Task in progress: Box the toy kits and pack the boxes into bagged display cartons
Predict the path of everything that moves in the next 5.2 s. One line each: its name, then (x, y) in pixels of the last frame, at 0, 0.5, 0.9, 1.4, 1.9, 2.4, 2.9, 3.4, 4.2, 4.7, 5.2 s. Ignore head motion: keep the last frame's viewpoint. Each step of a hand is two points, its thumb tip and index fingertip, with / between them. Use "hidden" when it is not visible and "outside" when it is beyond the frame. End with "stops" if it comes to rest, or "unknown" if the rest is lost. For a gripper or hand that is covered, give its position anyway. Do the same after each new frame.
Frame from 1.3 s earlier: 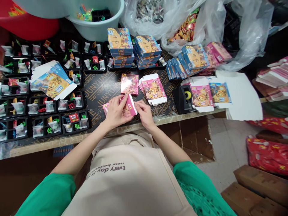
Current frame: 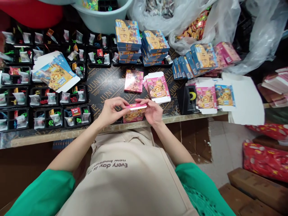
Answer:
pink toy box: (134, 113) (134, 113) (139, 114) (141, 105) (143, 108) (144, 106) (144, 107) (138, 78) stops
pink toy box: (158, 88) (158, 88) (158, 88) (158, 88) (158, 88) (158, 88) (158, 88) (159, 89) (137, 103) (135, 105) (135, 105)
left hand: (130, 109)/(127, 111) (131, 109)/(129, 110) (136, 112)/(140, 108) (137, 108)/(148, 103) (138, 108)/(149, 105) (140, 107)/(147, 101) (145, 108)/(146, 107) (138, 89)/(144, 88) (142, 117)/(142, 98) (124, 97)/(129, 99) (129, 101)/(128, 101)
right hand: (145, 103)/(141, 104) (140, 104)/(141, 105) (143, 113)/(142, 110) (194, 111)/(195, 110) (194, 117)/(194, 119) (161, 112)/(153, 110) (163, 103)/(148, 116) (152, 90)/(155, 78) (151, 101)/(150, 87) (147, 98)/(139, 100) (146, 97)/(142, 99)

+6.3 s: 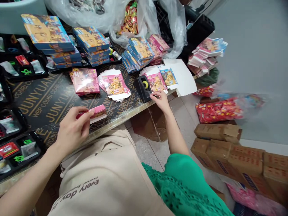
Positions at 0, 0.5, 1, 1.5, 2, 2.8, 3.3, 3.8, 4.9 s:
pink toy box: (94, 114) (97, 113) (93, 112) (97, 110) (100, 121) outside outside (69, 125) (87, 118)
black tray of toys: (18, 154) (18, 154) (18, 154) (18, 154) (18, 154) (13, 149) (41, 122) (95, 116) hidden
left hand: (92, 119)/(95, 113) (93, 116)/(98, 108) (89, 114)/(92, 106) (96, 111)/(99, 110) (96, 115)/(91, 113) outside (25, 155)/outside (86, 131)/(79, 104) (76, 112)/(79, 111)
right hand: (150, 96)/(150, 95) (152, 101)/(152, 103) (107, 117)/(101, 113) (99, 117)/(105, 121) (114, 112)/(109, 111) (34, 152)/outside (57, 132)/(27, 113) (96, 127)/(81, 106) (88, 101)/(92, 88)

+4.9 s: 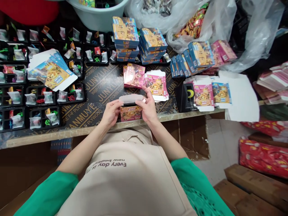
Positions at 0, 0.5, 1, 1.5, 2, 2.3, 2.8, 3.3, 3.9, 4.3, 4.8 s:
pink toy box: (131, 110) (132, 113) (132, 112) (134, 112) (141, 106) (140, 107) (141, 107) (142, 104) (143, 93) (137, 70) (136, 71)
pink toy box: (156, 85) (156, 85) (156, 85) (156, 85) (156, 85) (156, 85) (156, 85) (156, 85) (156, 85) (156, 85) (144, 105)
left hand: (125, 102)/(125, 102) (125, 108)/(125, 109) (129, 108)/(127, 109) (129, 111)/(132, 108) (134, 107)/(147, 102) (134, 110)/(147, 105) (137, 107)/(146, 100) (135, 106)/(142, 103) (140, 99)/(152, 95) (136, 85)/(142, 83) (143, 116)/(147, 90)
right hand: (138, 96)/(142, 86) (144, 101)/(141, 104) (137, 105)/(137, 104) (137, 110)/(136, 108) (195, 110)/(195, 108) (197, 109)/(197, 111) (194, 113)/(191, 115) (147, 108)/(139, 108) (154, 87)/(159, 78) (151, 89)/(157, 76) (142, 107)/(151, 101)

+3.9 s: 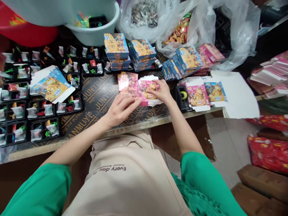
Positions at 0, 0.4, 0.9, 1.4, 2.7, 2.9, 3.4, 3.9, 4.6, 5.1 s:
pink toy box: (134, 98) (129, 77) stops
pink toy box: (151, 90) (150, 89) (135, 110) (122, 109) (125, 107) (124, 111) (123, 113) (123, 114) (127, 116) (128, 114)
left hand: (132, 104)/(142, 100) (130, 91)/(135, 89) (134, 120)/(138, 95) (118, 111)/(122, 108) (114, 107)/(117, 105) (114, 107)/(116, 108) (117, 109)/(118, 108) (118, 111)/(118, 110) (123, 117)/(122, 117) (121, 116)/(132, 110)
right hand: (147, 91)/(151, 83) (145, 93)/(150, 81) (133, 111)/(142, 105) (128, 110)/(131, 106) (126, 111)/(128, 107) (131, 107)/(128, 105) (134, 103)/(131, 105) (128, 106)/(130, 105) (196, 107)/(196, 105) (190, 110)/(191, 110)

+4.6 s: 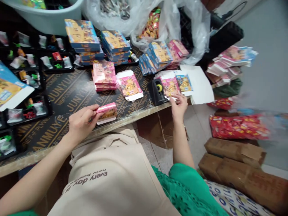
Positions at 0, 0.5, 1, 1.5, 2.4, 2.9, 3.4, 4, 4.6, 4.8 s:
pink toy box: (106, 113) (107, 110) (111, 107) (107, 107) (104, 95) (102, 88) (98, 111) (85, 112) (92, 115) (89, 111)
black tray of toys: (27, 112) (27, 112) (27, 112) (27, 112) (27, 112) (25, 109) (48, 96) (115, 98) (111, 110) (108, 102)
left hand: (101, 115)/(101, 115) (99, 114)/(110, 106) (104, 109)/(109, 104) (100, 110)/(108, 103) (103, 111)/(104, 103) (107, 97)/(102, 86) (103, 122)/(107, 103) (93, 119)/(92, 96) (103, 123)/(98, 99) (103, 117)/(93, 93)
right hand: (171, 97)/(171, 95) (167, 100)/(167, 100) (162, 103)/(162, 105) (112, 108)/(105, 108) (56, 111)/(51, 95) (45, 115)/(27, 100) (67, 104)/(43, 84) (123, 106)/(116, 89) (114, 119)/(102, 102) (110, 100)/(110, 88)

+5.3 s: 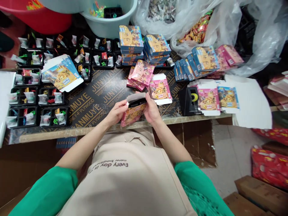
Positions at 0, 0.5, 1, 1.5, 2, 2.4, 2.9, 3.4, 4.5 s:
pink toy box: (134, 112) (136, 112) (136, 111) (135, 115) (137, 114) (142, 115) (143, 108) (140, 109) (147, 80)
left hand: (129, 106)/(136, 99) (130, 106)/(129, 102) (130, 103)/(130, 98) (132, 114)/(132, 115) (132, 112)/(132, 113) (137, 114)/(141, 109) (134, 110)/(149, 106) (135, 110)/(145, 108) (146, 90)/(153, 87)
right hand: (148, 91)/(138, 94) (146, 98)/(143, 95) (144, 103)/(145, 98) (143, 111)/(142, 109) (142, 108)/(142, 107) (147, 116)/(146, 111) (196, 112)/(196, 112) (197, 119)/(197, 121) (145, 109)/(145, 115)

